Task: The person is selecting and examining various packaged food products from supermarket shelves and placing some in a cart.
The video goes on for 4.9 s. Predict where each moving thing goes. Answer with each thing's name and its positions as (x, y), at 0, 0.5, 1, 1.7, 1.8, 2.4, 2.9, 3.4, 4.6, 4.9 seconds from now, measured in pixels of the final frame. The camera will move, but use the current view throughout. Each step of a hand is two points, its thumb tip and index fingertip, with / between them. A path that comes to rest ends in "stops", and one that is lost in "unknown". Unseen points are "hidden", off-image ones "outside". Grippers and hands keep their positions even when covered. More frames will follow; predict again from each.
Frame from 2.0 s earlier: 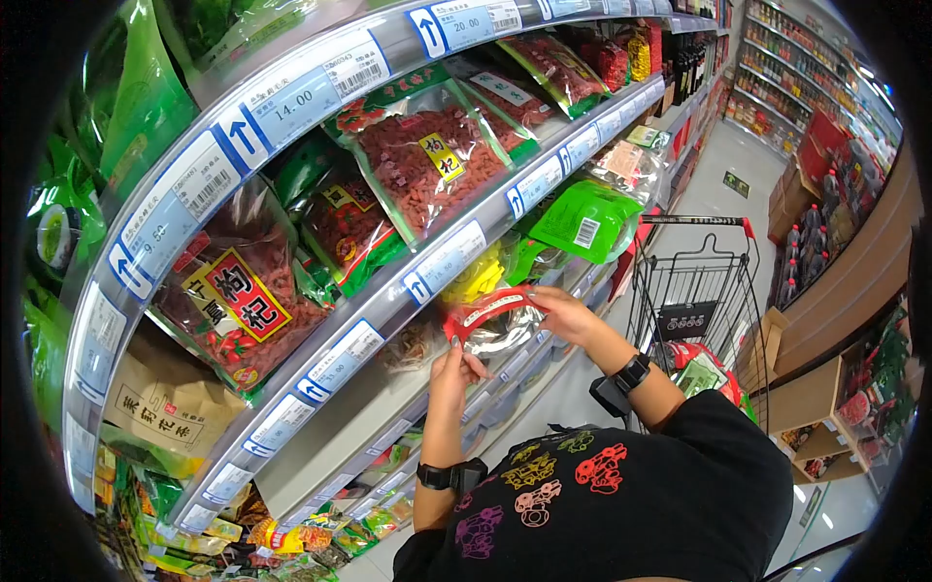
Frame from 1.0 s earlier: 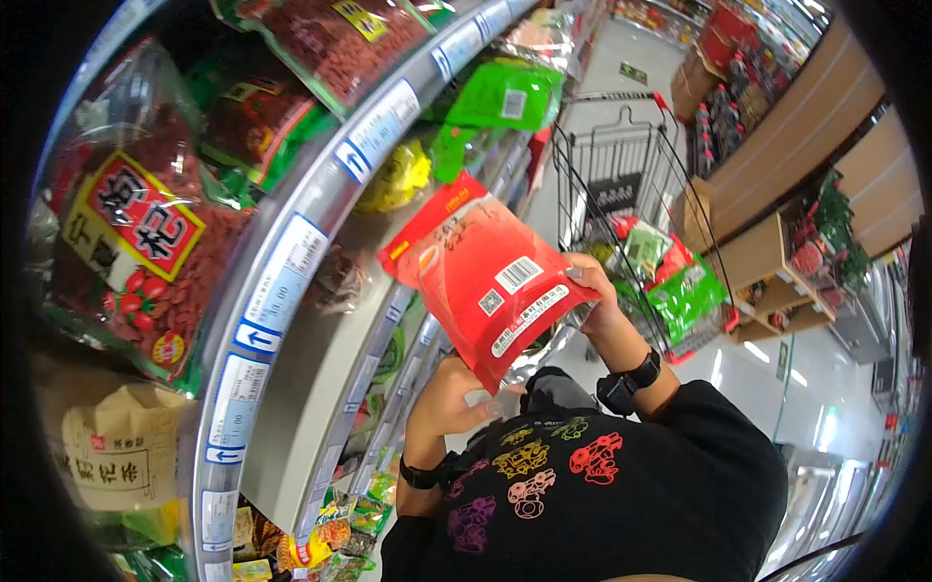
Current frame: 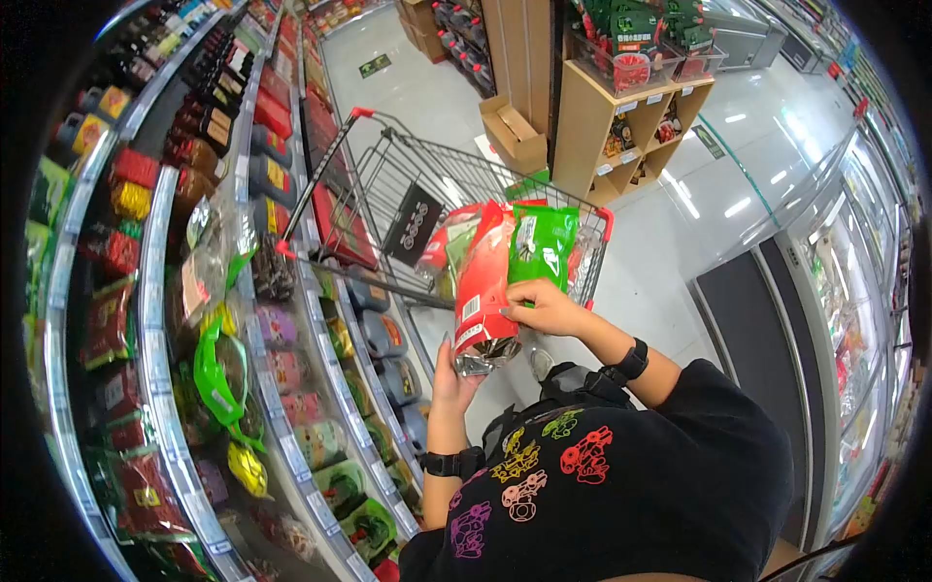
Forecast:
red pouch with silver bottom: (485, 291) (493, 251) (468, 242) (455, 217) (451, 213) (452, 200) stops
clear bag of yellow tea sachets: (246, 469) (246, 469) (246, 469) (246, 469) (246, 469) (246, 469) (246, 469) (246, 469) (349, 424) (406, 313)
left hand: (447, 338)/(475, 325) (443, 250)/(462, 254) (422, 233)/(425, 252) (430, 227)/(409, 223) (433, 225)/(421, 219) (428, 342)/(425, 334) (313, 512)/(314, 494) (262, 503)/(271, 493) (416, 430)/(403, 412) (449, 353)/(446, 346)
right hand: (508, 312)/(526, 311) (504, 239)/(514, 247) (457, 235)/(462, 245) (470, 246)/(471, 253) (478, 254)/(477, 257) (480, 289)/(476, 290) (335, 437)/(335, 437) (296, 470)/(296, 470) (350, 363)/(321, 394) (434, 264)/(404, 277)

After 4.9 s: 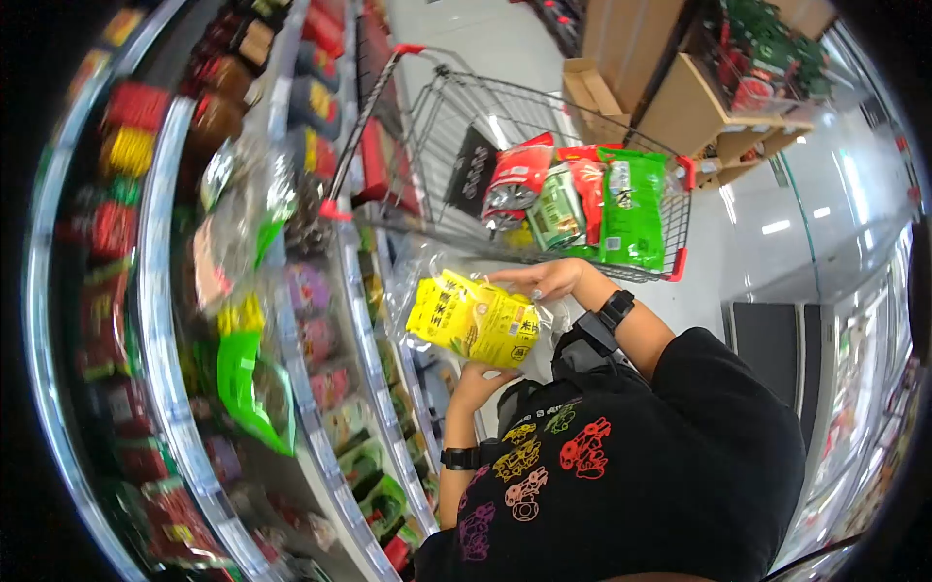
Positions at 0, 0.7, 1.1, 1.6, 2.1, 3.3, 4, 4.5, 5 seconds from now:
clear bag of yellow tea sachets: (473, 320) (537, 176) (514, 166) (519, 156) (494, 146) stops
green tea pouch with barcode: (248, 381) (248, 381) (248, 381) (248, 381) (248, 381) (281, 417) (360, 427) (516, 236) (541, 151)
left hand: (516, 376)/(512, 365) (527, 183)/(534, 177) (498, 158)/(508, 161) (489, 153)/(501, 158) (506, 243)/(520, 233) (304, 476)/(297, 458) (454, 484)/(451, 462) (543, 284)/(544, 303) (507, 164)/(516, 186)
right hand: (535, 296)/(483, 285) (561, 170)/(563, 157) (524, 146)/(522, 152) (547, 166)/(539, 172) (557, 205)/(545, 210) (292, 399)/(292, 396) (395, 357)/(387, 361) (582, 194)/(568, 192) (581, 144)/(582, 128)

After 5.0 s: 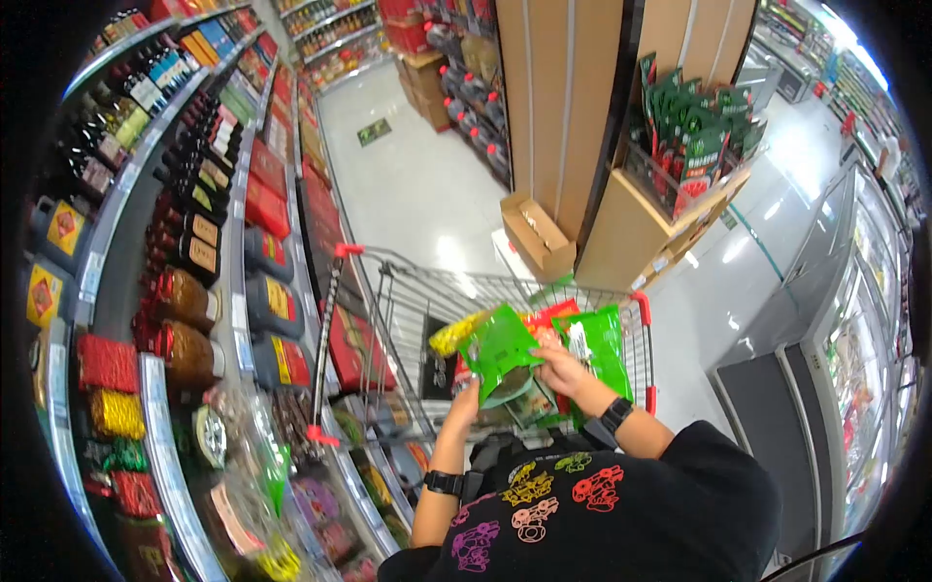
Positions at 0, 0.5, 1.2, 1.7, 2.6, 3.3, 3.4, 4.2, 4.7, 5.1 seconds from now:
green tea pouch with teacup picture: outside outside outside outside outside outside outside (526, 359) (547, 343) (542, 339)
left hand: (471, 377)/(483, 388) (481, 354)/(486, 364) (521, 437)/(493, 420) (447, 547)/(423, 540) outside outside outside (489, 373)/(497, 372) (505, 371)/(497, 378) (504, 373)/(499, 380)
right hand: (536, 351)/(534, 333) (535, 347)/(533, 340) (566, 382)/(561, 389) (491, 445)/(490, 448) outside outside (420, 567)/(421, 570) (560, 378)/(550, 369) (569, 379)/(580, 382) (561, 380)/(568, 376)

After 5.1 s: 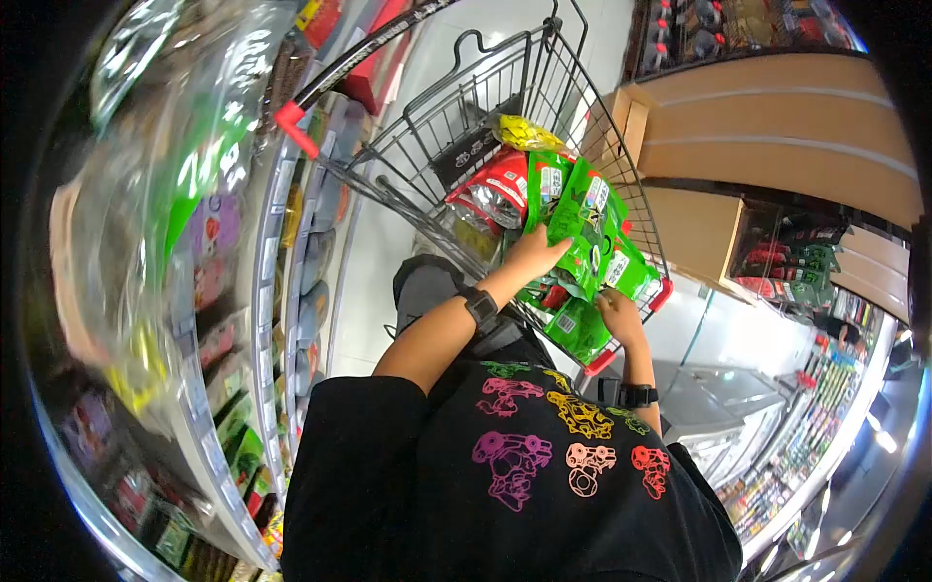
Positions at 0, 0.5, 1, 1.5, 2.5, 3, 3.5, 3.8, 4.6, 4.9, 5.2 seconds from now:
green tea pouch with teacup picture: (585, 228) (575, 207) stops
clear bag with red label: (185, 497) (185, 497) (185, 497) (205, 499) (336, 462) (598, 292) (560, 174) (547, 161) (553, 116) stops
left hand: (568, 242)/(545, 235) (452, 336)/(452, 324) (221, 554)/(211, 552) (202, 524)/(187, 519) (368, 575)/(343, 518) (591, 379)/(605, 346) (573, 183)/(572, 160) (558, 161)/(553, 143) (459, 355)/(456, 340) (337, 433)/(333, 423) (269, 537)/(265, 533)
right hand: (599, 298)/(602, 297) (562, 336)/(575, 324) (297, 466)/(289, 456) (212, 532)/(191, 521) (447, 515)/(428, 518) (631, 386)/(640, 368) (609, 222)/(612, 206) (580, 198)/(587, 179) (521, 300)/(515, 291) (383, 383)/(374, 377) (259, 536)/(250, 533)

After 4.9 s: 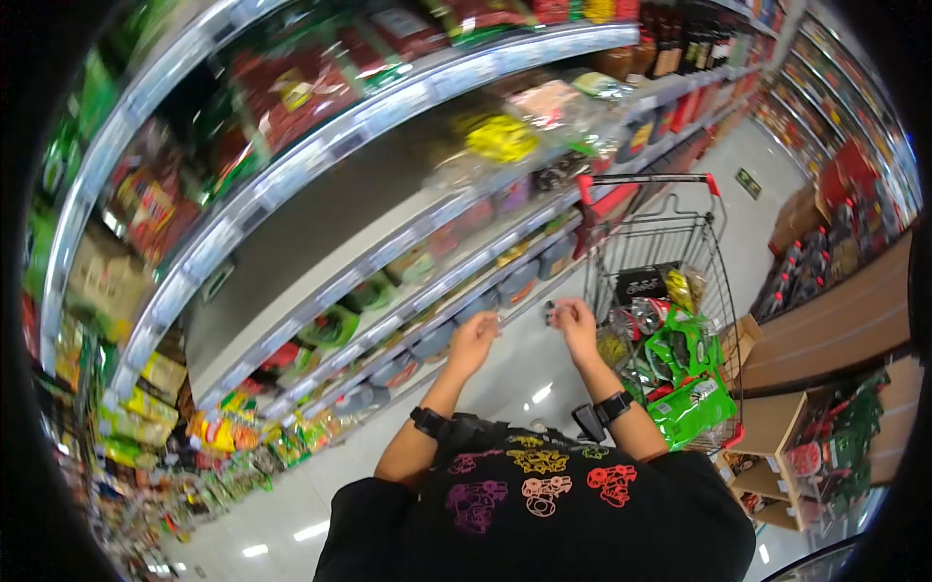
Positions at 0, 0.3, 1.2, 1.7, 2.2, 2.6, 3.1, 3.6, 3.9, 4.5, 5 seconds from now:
white and green tea packet: (217, 281) (213, 285) (206, 293) (210, 283) (229, 306) (384, 361) (667, 401) (685, 319) (667, 295) (661, 298) hidden
left hand: (493, 325)/(496, 319) (342, 321)/(345, 314) (191, 303)/(201, 298) (188, 305)/(203, 302) (234, 356)/(225, 321) (408, 398)/(421, 367) (645, 392)/(652, 395) (651, 293)/(656, 306) (643, 286)/(638, 284) (644, 281)/(634, 268) (606, 294)/(595, 277)
right hand: (563, 308)/(559, 303) (360, 294)/(357, 286) (209, 300)/(214, 293) (234, 296)/(221, 277) (241, 270)/(238, 280) (431, 349)/(416, 321) (663, 452)/(674, 428) (677, 354)/(692, 344) (656, 321)/(661, 318) (646, 327)/(647, 331) (640, 347)/(637, 344)

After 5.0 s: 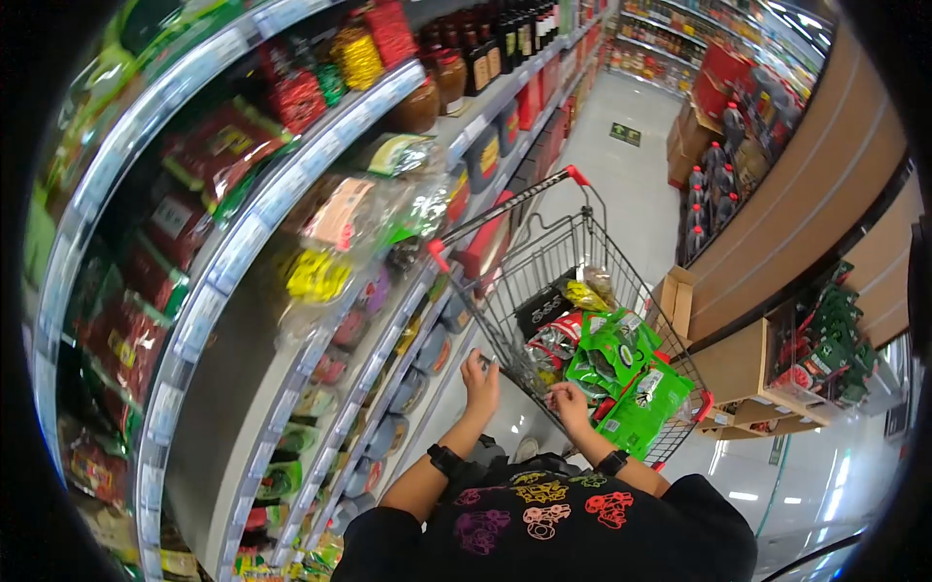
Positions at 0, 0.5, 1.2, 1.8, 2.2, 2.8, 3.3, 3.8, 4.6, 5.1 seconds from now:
clear bag of yellow tea sachets: (317, 275) (317, 275) (317, 275) (277, 324) (282, 321) (277, 320) (284, 320) (288, 326) (315, 328) (406, 332)
clear bag with green-white label: (399, 154) (399, 154) (399, 154) (399, 154) (399, 154) (405, 170) (379, 197) (370, 201) (371, 208) (378, 210)
clear bag with pink label: (344, 212) (344, 212) (344, 212) (325, 232) (310, 246) stops
left hand: (494, 364)/(478, 350) (310, 338)/(336, 332) (279, 315)/(293, 322) (258, 359)/(285, 374) (271, 358)/(298, 373) (267, 352)/(292, 365) (282, 350)/(308, 362) (306, 361)/(326, 365) (353, 382)/(352, 379) (417, 409)/(426, 402)
right hand: (556, 391)/(553, 388) (408, 317)/(401, 313) (372, 249)/(365, 260) (338, 254)/(349, 268) (478, 186)/(456, 188) (431, 169)/(444, 154) (394, 188)/(419, 162) (370, 196)/(386, 166) (423, 209)/(427, 194) (444, 335)/(439, 316)

